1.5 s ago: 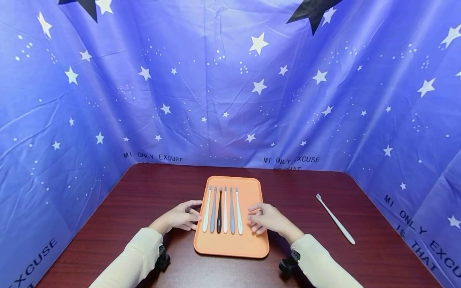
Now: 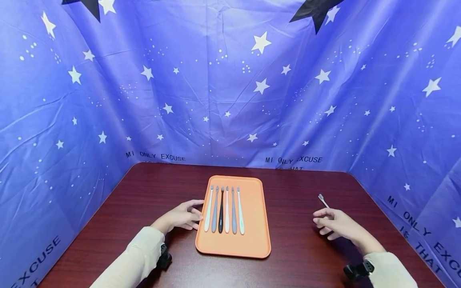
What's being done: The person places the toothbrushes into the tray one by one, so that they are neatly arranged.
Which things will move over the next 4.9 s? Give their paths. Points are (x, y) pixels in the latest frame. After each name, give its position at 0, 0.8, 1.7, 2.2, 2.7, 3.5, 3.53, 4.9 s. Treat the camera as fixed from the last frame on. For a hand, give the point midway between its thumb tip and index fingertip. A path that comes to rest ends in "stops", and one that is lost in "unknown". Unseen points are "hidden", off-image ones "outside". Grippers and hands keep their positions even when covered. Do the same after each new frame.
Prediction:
light gray toothbrush: (338, 219) (338, 219) (339, 220) (337, 221) (337, 221) (337, 218) (337, 218) (301, 207)
right hand: (318, 220) (353, 224) (352, 229) (351, 231) (349, 234) (349, 234) (348, 234) (310, 223)

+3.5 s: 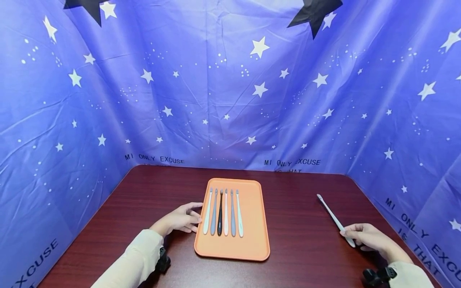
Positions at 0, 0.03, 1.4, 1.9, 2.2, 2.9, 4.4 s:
light gray toothbrush: (336, 220) (335, 220) (299, 208) (286, 206) (276, 207) (258, 209) (247, 212)
right hand: (347, 236) (347, 236) (308, 225) (293, 222) (283, 221) (264, 221) (250, 223)

